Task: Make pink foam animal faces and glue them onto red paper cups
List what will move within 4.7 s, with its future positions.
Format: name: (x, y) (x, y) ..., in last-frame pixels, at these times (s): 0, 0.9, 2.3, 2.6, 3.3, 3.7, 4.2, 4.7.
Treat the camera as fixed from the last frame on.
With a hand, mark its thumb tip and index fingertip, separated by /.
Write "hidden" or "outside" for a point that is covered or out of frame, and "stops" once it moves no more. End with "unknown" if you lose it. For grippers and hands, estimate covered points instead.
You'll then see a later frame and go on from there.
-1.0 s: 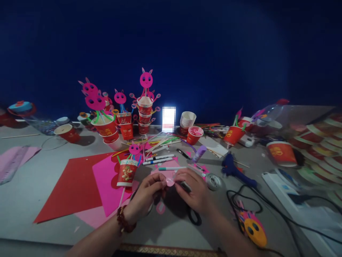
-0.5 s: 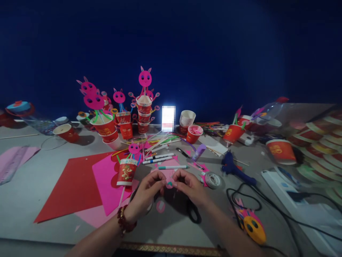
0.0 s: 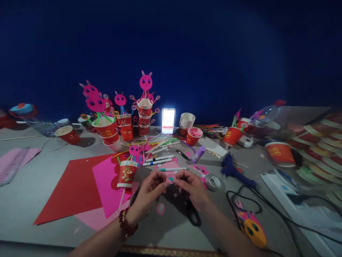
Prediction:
red paper cup with pink animal face and straw arms: (127, 173) (127, 173) (157, 212) (159, 213) (164, 217) stops
small pink circle with teal heart: (170, 179) (168, 186) (188, 189) (190, 191) (182, 185) stops
left hand: (170, 181)/(167, 180) (167, 183)/(166, 187) (161, 222)/(148, 190) unknown
right hand: (174, 179)/(176, 180) (171, 184)/(175, 185) (195, 188)/(199, 191) (194, 188)/(200, 194) (187, 187)/(188, 190) (185, 187)/(186, 188) stops

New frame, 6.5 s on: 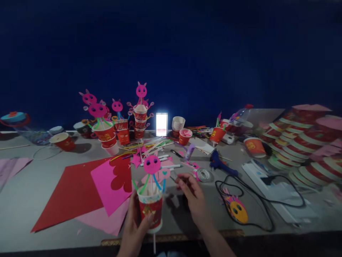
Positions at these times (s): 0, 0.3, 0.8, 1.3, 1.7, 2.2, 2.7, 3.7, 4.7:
red paper cup with pink animal face and straw arms: (151, 204) (118, 189) (116, 186) (114, 188) stops
small pink circle with teal heart: (165, 173) (132, 166) (132, 171) stops
small pink circle with teal heart: hidden (160, 202) (161, 203) (165, 207) (163, 207) (163, 213) (163, 211) stops
left hand: (149, 207)/(138, 187) (120, 191)/(109, 176) (112, 190)/(99, 176) (160, 211)/(162, 216) (162, 207)/(161, 215) (162, 211)/(163, 218) stops
right hand: (180, 181)/(178, 178) (168, 204)/(164, 202) (163, 202)/(161, 202) (163, 210)/(165, 203) (170, 211)/(166, 212) (170, 213)/(165, 217) (169, 209)/(165, 215) (170, 210)/(166, 214) (171, 210)/(169, 215)

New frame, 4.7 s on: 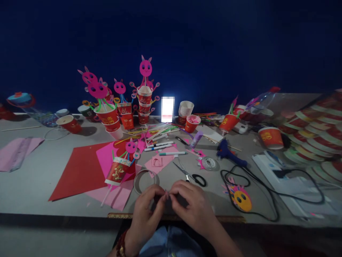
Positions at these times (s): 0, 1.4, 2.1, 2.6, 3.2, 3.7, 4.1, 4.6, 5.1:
red paper cup with pink animal face and straw arms: (118, 170) (118, 170) (118, 170) (118, 170) (118, 170) (118, 166) (139, 168) (170, 177) (172, 188)
small pink circle with teal heart: (136, 156) (136, 156) (136, 156) (136, 156) (136, 156) (135, 152) (158, 147) (198, 160) (199, 171)
small pink circle with teal heart: (167, 195) (163, 195) (162, 191) (165, 186) (156, 173) (155, 164) (171, 145) (176, 127) (163, 146)
left hand: (163, 195)/(166, 200) (159, 193)/(157, 199) (160, 189)/(158, 197) (161, 185)/(160, 187) (142, 173)/(142, 172) (120, 163)/(113, 154) (135, 168)/(134, 150) (164, 183)/(167, 151) (162, 171)/(165, 162)
right hand: (174, 195)/(171, 199) (170, 202)/(165, 194) (176, 199)/(166, 198) (168, 183)/(171, 187) (160, 170)/(163, 177) (158, 161)/(162, 168) (174, 143)/(178, 149) (179, 124)/(183, 127) (167, 144)/(175, 145)

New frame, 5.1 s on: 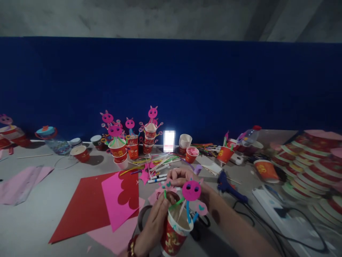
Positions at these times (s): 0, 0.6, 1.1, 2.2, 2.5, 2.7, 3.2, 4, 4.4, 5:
red paper cup with pink animal face and straw arms: (176, 228) (175, 221) (171, 219) (174, 230) (175, 232) (175, 232) (175, 233) (171, 217) (173, 210) (175, 207)
small pink circle with teal heart: (201, 208) (196, 203) (193, 201) (199, 216) (201, 217) (202, 217) (202, 219) (192, 202) (193, 194) (192, 188)
small pink circle with teal heart: (168, 185) (166, 187) hidden (171, 189) (169, 193) (169, 192) (169, 194) (158, 189) (157, 187) (158, 185)
left hand: (166, 209)/(169, 197) (167, 194)/(172, 188) (164, 191)/(167, 189) (171, 196)/(176, 201) (174, 198)/(180, 198) (173, 198)/(180, 200) (172, 197)/(177, 207) (157, 204)/(162, 192) (159, 203)/(161, 190) (161, 185)/(163, 186)
right hand: (172, 184)/(178, 183) (172, 178)/(170, 183) unknown

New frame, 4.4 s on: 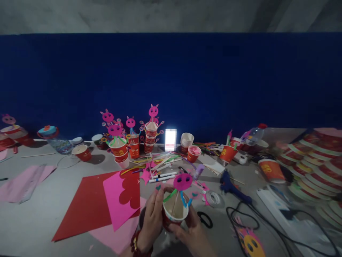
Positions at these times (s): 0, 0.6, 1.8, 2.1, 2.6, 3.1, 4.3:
red paper cup with pink animal face and straw arms: (175, 211) (176, 208) (176, 205) stops
small pink circle with teal heart: (195, 195) (195, 189) (194, 189) (194, 189) stops
left hand: (160, 203)/(162, 190) (162, 186)/(164, 187) (158, 179)/(160, 180) (159, 180)/(160, 185) (163, 184)/(160, 184) (164, 184)/(161, 181) (160, 181)/(161, 183)
right hand: (171, 226)/(176, 196) (174, 218)/(175, 195) (173, 215)/(176, 198) (173, 215)/(175, 197) (174, 213)/(175, 193) stops

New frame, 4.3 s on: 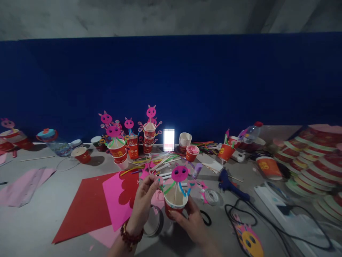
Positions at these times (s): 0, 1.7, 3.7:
red paper cup with pink animal face and straw arms: (175, 202) (165, 201) (162, 205)
blue hot glue gun: (230, 186) (230, 186) (212, 208)
left hand: (159, 180)/(159, 183) (157, 197)/(168, 194) (156, 194)/(171, 198)
right hand: (172, 211)/(174, 193) (202, 203)/(200, 186) (206, 216)/(205, 201)

